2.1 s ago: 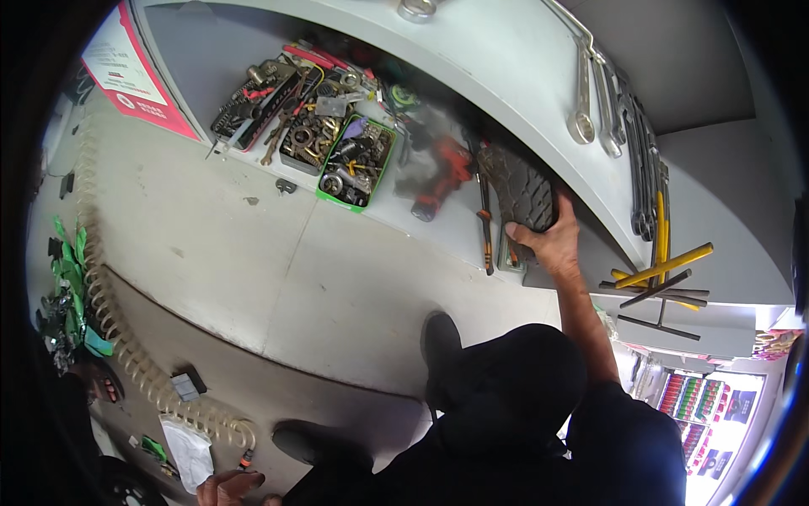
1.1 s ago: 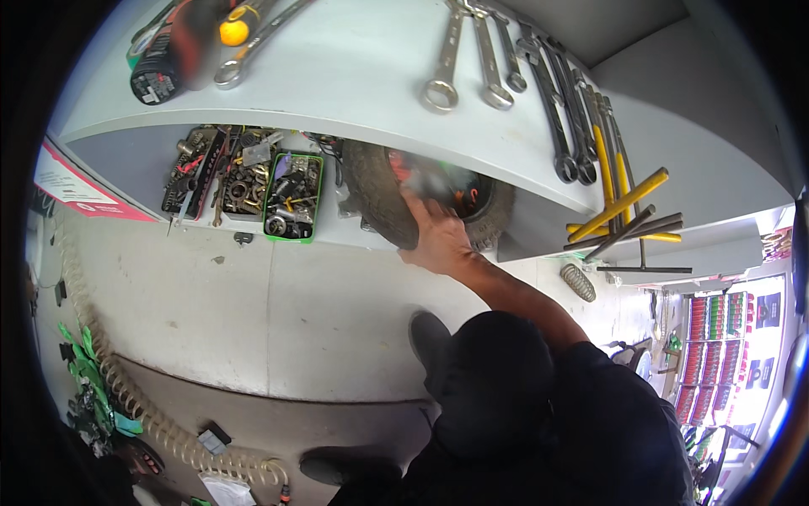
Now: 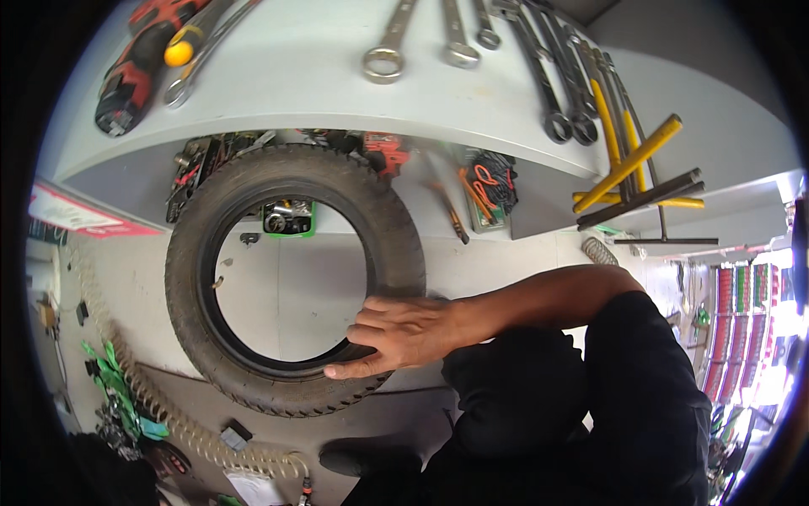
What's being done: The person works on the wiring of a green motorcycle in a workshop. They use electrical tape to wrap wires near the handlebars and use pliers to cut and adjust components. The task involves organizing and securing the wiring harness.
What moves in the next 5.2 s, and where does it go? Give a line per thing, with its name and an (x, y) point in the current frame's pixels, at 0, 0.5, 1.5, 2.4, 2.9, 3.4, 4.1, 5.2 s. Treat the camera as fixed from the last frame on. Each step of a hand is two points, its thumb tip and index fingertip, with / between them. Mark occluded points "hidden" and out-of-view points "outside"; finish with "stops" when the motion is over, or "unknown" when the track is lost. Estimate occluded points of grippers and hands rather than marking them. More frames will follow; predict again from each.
worn black tire: (296, 278) (361, 200) (439, 186) stops
left hand: outside outside outside/(264, 496) (292, 472)/(276, 464) (283, 431)/(267, 421) outside/(281, 497) outside outside
right hand: (381, 349)/(326, 376) (429, 297)/(386, 241) (376, 236)/(363, 210) (344, 240)/(339, 237) (298, 285)/(289, 280) (231, 410)/(237, 397) outside (146, 258)/(168, 261)

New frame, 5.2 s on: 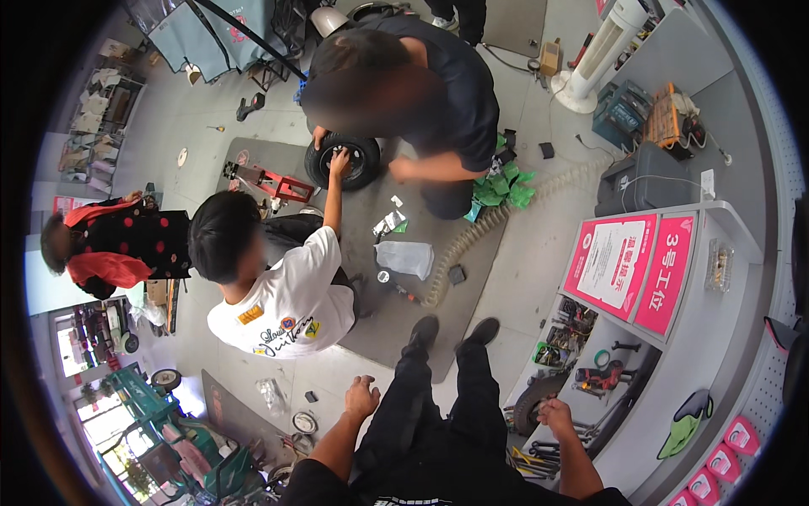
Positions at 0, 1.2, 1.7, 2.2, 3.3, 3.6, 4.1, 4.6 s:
roll of green electrical tape: (602, 358) (602, 358) (602, 358) (602, 358) (600, 354) (578, 341) (371, 411) (329, 472)
left hand: (376, 389)/(372, 381) (377, 392)/(373, 383) (372, 390)/(369, 381) (358, 369)/(357, 359) (335, 394)/(332, 387) (373, 401)/(367, 391) (359, 415)/(364, 391) (326, 475)/(325, 462)
right hand: (541, 406)/(540, 408) (543, 395)/(543, 399) (534, 399)/(533, 403) (513, 424)/(515, 426) (592, 361)/(599, 354) (583, 339)/(589, 333) (384, 403)/(381, 395) (328, 480)/(317, 475)

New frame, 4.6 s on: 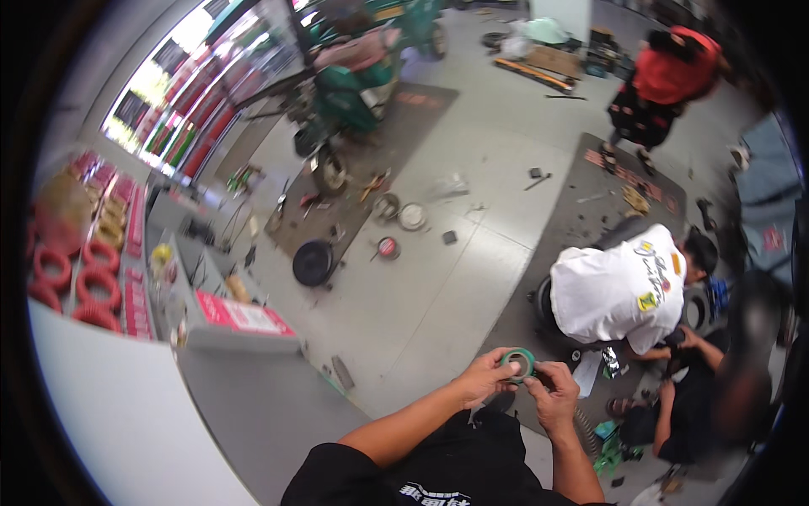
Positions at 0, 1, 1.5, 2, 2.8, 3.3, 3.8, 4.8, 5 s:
roll of green electrical tape: (517, 366) (321, 285) (264, 250) (241, 233) (270, 168) (291, 185) (311, 202) (301, 180) (292, 180)
left hand: (516, 364)/(522, 355) (321, 268)/(331, 280) (263, 235)/(280, 241) (243, 224)/(247, 227) (270, 166)/(270, 164) (291, 184)/(293, 184) (309, 197)/(310, 198) (304, 172)/(306, 172) (293, 173)/(296, 172)
right hand: (529, 381)/(536, 367) (323, 272)/(320, 263) (265, 229)/(264, 225) (241, 218)/(240, 214) (272, 165)/(274, 165) (291, 186)/(295, 184) (346, 184)/(348, 185) (298, 186)/(305, 179) (290, 187)/(293, 176)

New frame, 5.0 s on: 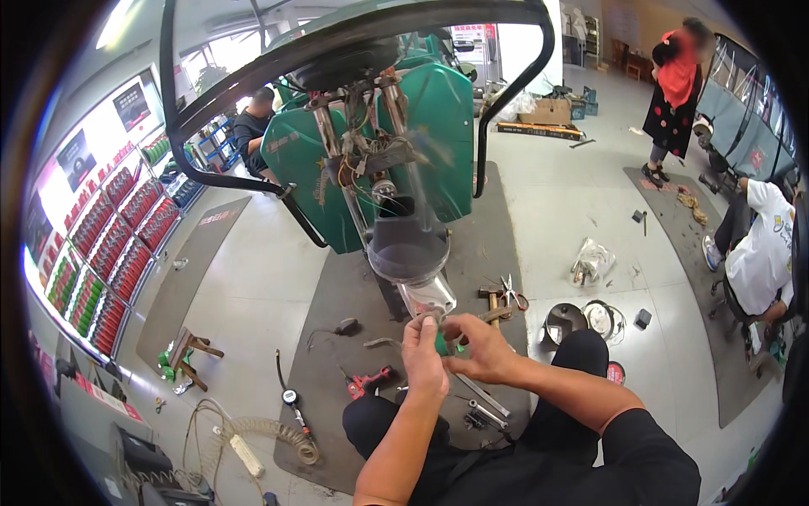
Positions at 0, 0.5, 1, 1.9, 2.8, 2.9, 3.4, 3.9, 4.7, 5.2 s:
roll of green electrical tape: (441, 339) (421, 311) (420, 290) (420, 299) (408, 303) (412, 304) (412, 311) (415, 328) (350, 457) hidden
strip of green tape: hidden hidden hidden hidden hidden hidden hidden hidden (459, 310) (409, 330)
left hand: (427, 318)/(430, 313) (386, 306)/(403, 286) (420, 291)/(413, 275) (401, 294)/(422, 311) (378, 295)/(403, 304) (383, 298)/(409, 299) (430, 330)/(408, 309) (423, 334)/(416, 323) (356, 450)/(352, 454) (342, 416)/(346, 416)
right hand: (443, 362)/(444, 326) (427, 338)/(420, 295) (436, 284)/(444, 289) (441, 268)/(448, 277) (434, 304)/(413, 276) (438, 307)/(417, 279) (436, 317)/(437, 308) (434, 329)/(438, 321) (462, 312)/(468, 310) (421, 298)/(412, 328)

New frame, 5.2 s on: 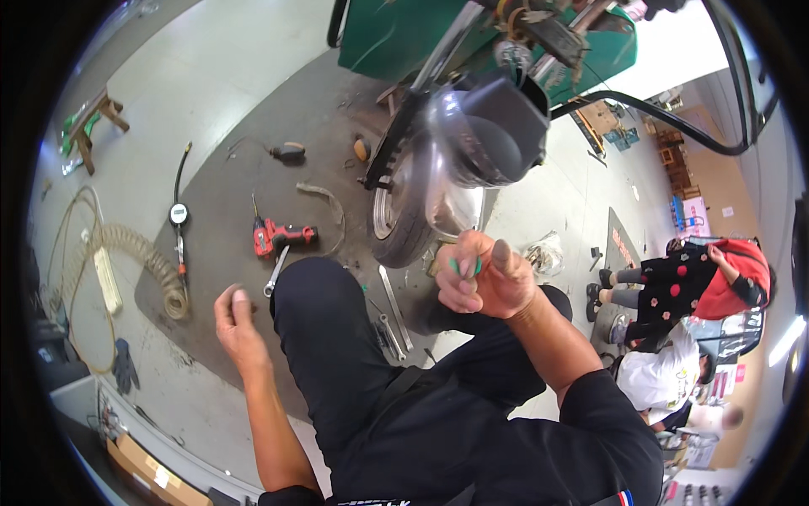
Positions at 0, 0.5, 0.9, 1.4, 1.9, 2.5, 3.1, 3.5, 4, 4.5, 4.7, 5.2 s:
strip of green tape: (464, 267) (512, 299) (528, 276) (544, 251) (558, 230) (533, 171) (533, 178) (527, 183) stops
motorcycle wiring harness: outside outside outside outside outside outside (536, 6) (502, 13) (475, 5) stops
left hand: (243, 297)/(246, 293) (502, 292)/(493, 300) (481, 327)/(479, 309) (551, 265)/(546, 254) (548, 226)/(541, 224) (542, 122)/(534, 107) (583, 14)/(583, 7) (563, 4)/outside (542, 8)/(533, 2) (543, 3)/(532, 0) outside outside
right hand: (517, 240)/(469, 268) (557, 308)/(513, 310) (579, 383)/(565, 351) (549, 283)/(536, 256) (569, 252)/(551, 233) (542, 179)/(531, 180) (546, 188)/(531, 188) (538, 192)/(527, 190) stops

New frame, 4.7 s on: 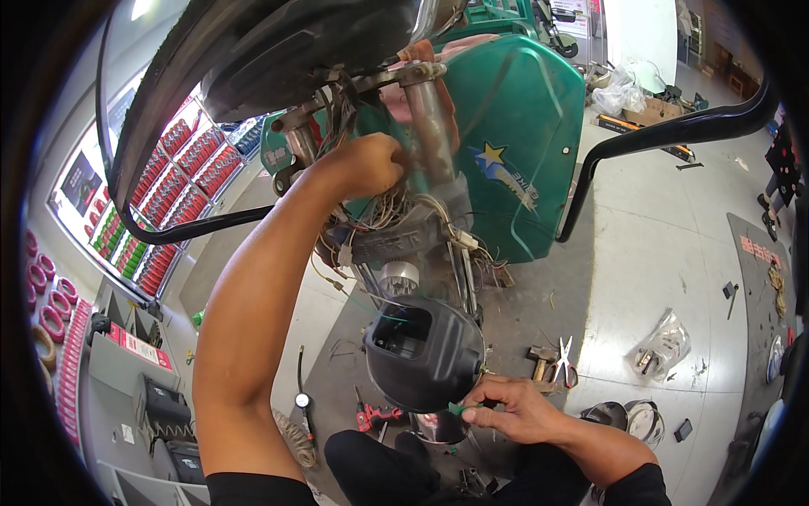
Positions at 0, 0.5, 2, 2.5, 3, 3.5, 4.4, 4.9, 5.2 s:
strip of green tape: (456, 409) (451, 412) hidden (540, 255) hidden hidden hidden hidden hidden
motorcycle wiring harness: (380, 207) (380, 208) hidden (388, 205) (410, 203) (407, 214) stops
right hand: (467, 416)/(467, 408) (462, 418)/(462, 412) (442, 395)/(446, 384) (550, 255)/(549, 263) (463, 164)/(460, 171) (444, 165)/(439, 171) (429, 167)/(419, 160) (428, 161)/(421, 156) (430, 161)/(425, 156)

